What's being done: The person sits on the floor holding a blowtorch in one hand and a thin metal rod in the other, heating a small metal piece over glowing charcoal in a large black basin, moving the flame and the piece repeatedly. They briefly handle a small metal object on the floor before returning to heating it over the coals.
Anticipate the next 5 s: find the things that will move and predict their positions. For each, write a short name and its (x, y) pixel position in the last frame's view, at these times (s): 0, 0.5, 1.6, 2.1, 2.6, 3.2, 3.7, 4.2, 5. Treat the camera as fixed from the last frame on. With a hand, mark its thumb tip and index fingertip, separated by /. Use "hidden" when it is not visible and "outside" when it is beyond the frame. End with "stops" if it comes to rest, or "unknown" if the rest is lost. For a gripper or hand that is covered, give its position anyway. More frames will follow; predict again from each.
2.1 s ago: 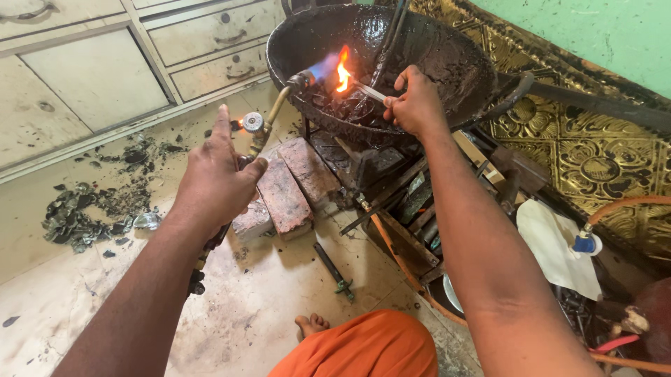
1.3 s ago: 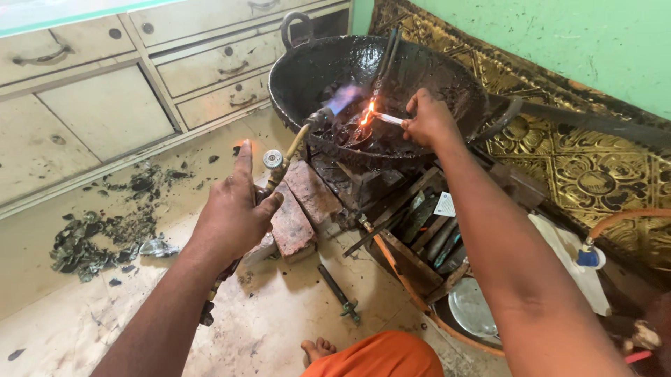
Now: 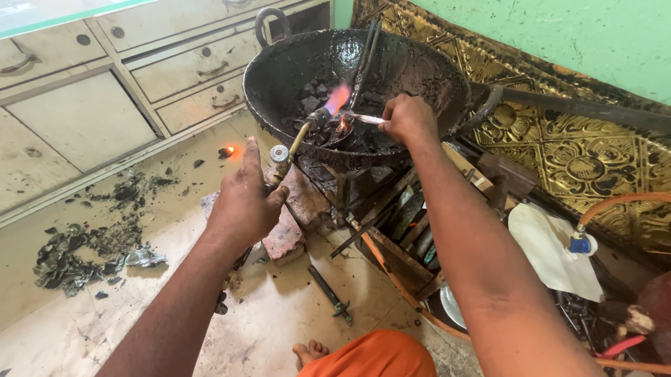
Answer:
brass gas blowtorch: (281, 170) (284, 172) (264, 166) stops
thin metal tweezers: (371, 119) (374, 119) (389, 129) (387, 125) (385, 124) (380, 129) (386, 121) (382, 122) (389, 112)
small blackened metal ring: (343, 118) (344, 117) (363, 126) (359, 122) (361, 126) (358, 125) (361, 119) (355, 120) (362, 104)
left hand: (284, 192)/(244, 138) (285, 196)/(247, 139) (267, 188)/(220, 135) (268, 190)/(220, 135) (265, 187)/(213, 132) (268, 190)/(224, 137) stops
right hand: (379, 128)/(386, 121) (389, 123)/(393, 119) (404, 128)/(413, 115) (401, 125)/(401, 118) (401, 122)/(395, 117) (398, 126)/(391, 122) (405, 115)/(398, 114) (400, 123)/(395, 118) (402, 119)/(405, 111)

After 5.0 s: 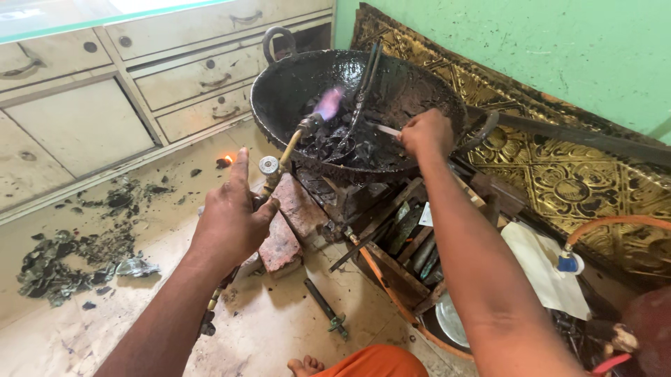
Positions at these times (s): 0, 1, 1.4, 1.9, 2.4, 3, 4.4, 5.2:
brass gas blowtorch: (272, 181) (260, 191) (261, 198) (260, 197) (270, 188) (249, 164) (242, 142) (245, 139)
thin metal tweezers: (390, 131) (394, 141) (396, 138) (393, 141) (399, 116) (366, 106) stops
small blackened metal ring: (364, 123) (369, 146) (370, 153) (366, 154) (369, 111) (328, 97) (331, 102) (334, 97)
left hand: (277, 204)/(238, 148) (265, 212)/(231, 154) (259, 222)/(232, 164) (257, 222)/(227, 163) (276, 209)/(245, 151) (252, 191)/(213, 136) (248, 164)/(210, 117) (250, 161)/(210, 110)
right hand: (403, 138)/(406, 130) (408, 144)/(407, 140) (419, 135)/(411, 134) (413, 135)/(404, 136) (422, 128)/(411, 117) (390, 126)/(382, 107) (394, 130)/(383, 112) (397, 127)/(386, 109)

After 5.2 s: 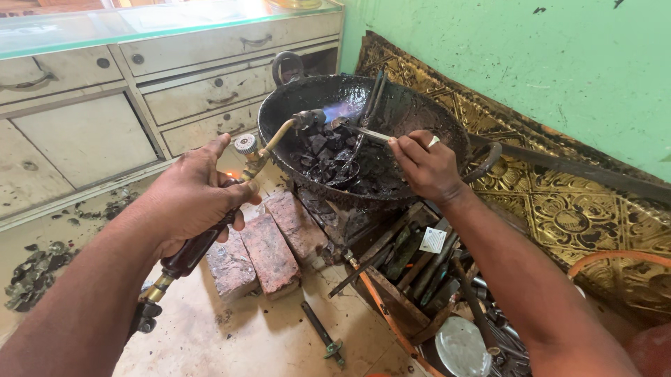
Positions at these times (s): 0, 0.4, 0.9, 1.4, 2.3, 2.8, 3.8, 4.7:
brass gas blowtorch: (253, 163) (253, 162) (253, 162) (258, 163) (261, 166) (257, 179) (257, 178) (248, 184)
thin metal tweezers: (377, 135) (377, 135) (382, 128) (389, 123) (385, 128) (370, 142) (368, 144) (370, 152)
small blackened metal ring: (341, 124) (339, 122) (345, 115) (354, 111) (350, 114) (339, 135) (336, 138) (343, 153)
left hand: (258, 186)/(220, 134) (256, 190)/(219, 136) (256, 186)/(217, 135) (262, 188)/(224, 138) (269, 188)/(226, 139) (262, 204)/(221, 147) (264, 203)/(223, 145) (256, 207)/(210, 150)
right hand: (402, 155)/(392, 138) (403, 156)/(393, 138) (408, 146)/(399, 134) (410, 137)/(407, 133) (409, 147)/(400, 134) (395, 160)/(385, 146) stops

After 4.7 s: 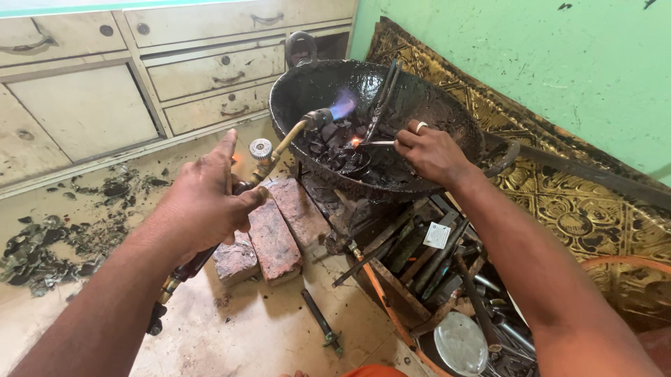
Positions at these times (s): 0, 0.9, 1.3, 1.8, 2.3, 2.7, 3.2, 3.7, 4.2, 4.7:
brass gas blowtorch: (263, 168) (265, 172) (265, 175) (266, 176) (277, 175) (290, 179) (292, 180) (288, 175) (277, 173) (278, 171)
thin metal tweezers: (383, 142) (416, 143) (398, 153) (390, 154) (395, 139) (397, 133) stops
small blackened metal ring: (354, 141) (381, 137) (367, 142) (359, 145) (360, 120) (364, 111) (366, 112) (360, 113) (360, 118) (360, 119)
left hand: (271, 192)/(224, 130) (270, 197)/(224, 131) (270, 201)/(222, 131) (268, 202)/(226, 133) (280, 200)/(241, 145) (298, 200)/(260, 148) (302, 202)/(260, 147) (296, 199)/(252, 146) (283, 197)/(238, 145) (285, 197)/(242, 142)
right hand: (410, 152)/(400, 140) (438, 160)/(437, 157) (416, 164)/(415, 158) (405, 162)/(405, 157) (410, 150)/(409, 147) (412, 147)/(409, 143) stops

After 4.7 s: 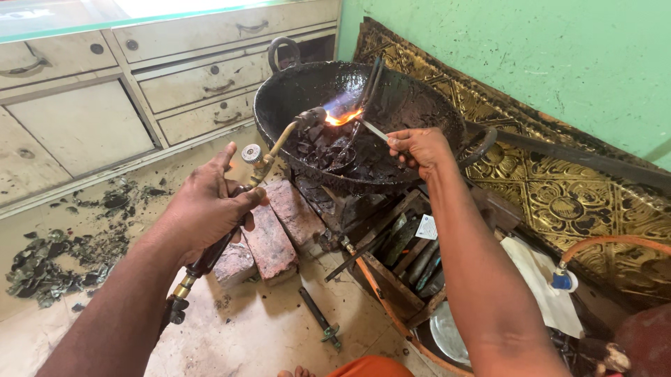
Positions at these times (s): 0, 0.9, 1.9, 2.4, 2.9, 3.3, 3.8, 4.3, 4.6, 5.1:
brass gas blowtorch: (259, 170) (268, 173) (265, 172) (261, 169) (259, 168) (266, 151) (273, 154) stops
small blackened metal ring: (344, 117) (344, 114) (337, 123) (334, 124) (335, 123) (342, 102) (351, 104) (351, 103) (351, 107) (348, 110)
left hand: (266, 193)/(224, 144) (274, 198)/(228, 146) (272, 196)/(227, 144) (266, 192)/(225, 142) (265, 190)/(226, 141) (271, 178)/(231, 126) (277, 181)/(238, 126) (284, 184)/(245, 130) (286, 185)/(248, 132) (279, 183)/(241, 131)

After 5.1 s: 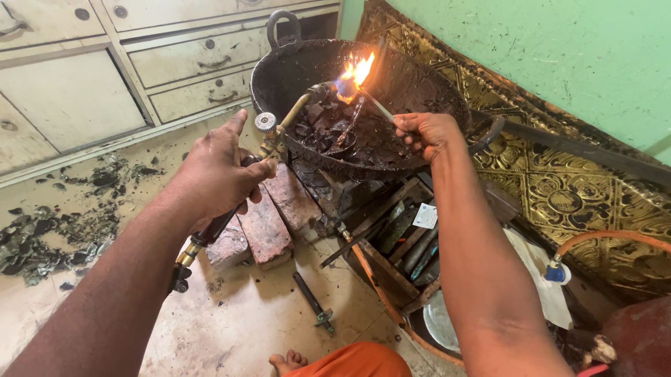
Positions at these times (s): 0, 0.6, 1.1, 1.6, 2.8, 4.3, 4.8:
brass gas blowtorch: (270, 139) (267, 137) (268, 147) (277, 164) (290, 171) (279, 157) (279, 161)
thin metal tweezers: (383, 109) (383, 110) (381, 122) (379, 132) (382, 118) (378, 133) (377, 127)
small blackened metal ring: (349, 91) (350, 95) (348, 108) (351, 126) (359, 113) (351, 126) (347, 122)
left hand: (276, 165)/(236, 109) (272, 165)/(230, 106) (275, 173)/(231, 115) (282, 187)/(245, 130) (291, 192)/(262, 139) (279, 181)/(244, 127) (281, 184)/(246, 129)
right hand: (398, 120)/(396, 119) (399, 121)/(396, 120) (394, 129)/(392, 129) (392, 135)/(393, 138) (392, 129)/(396, 121) (391, 139)/(397, 143) (392, 132)/(392, 133)

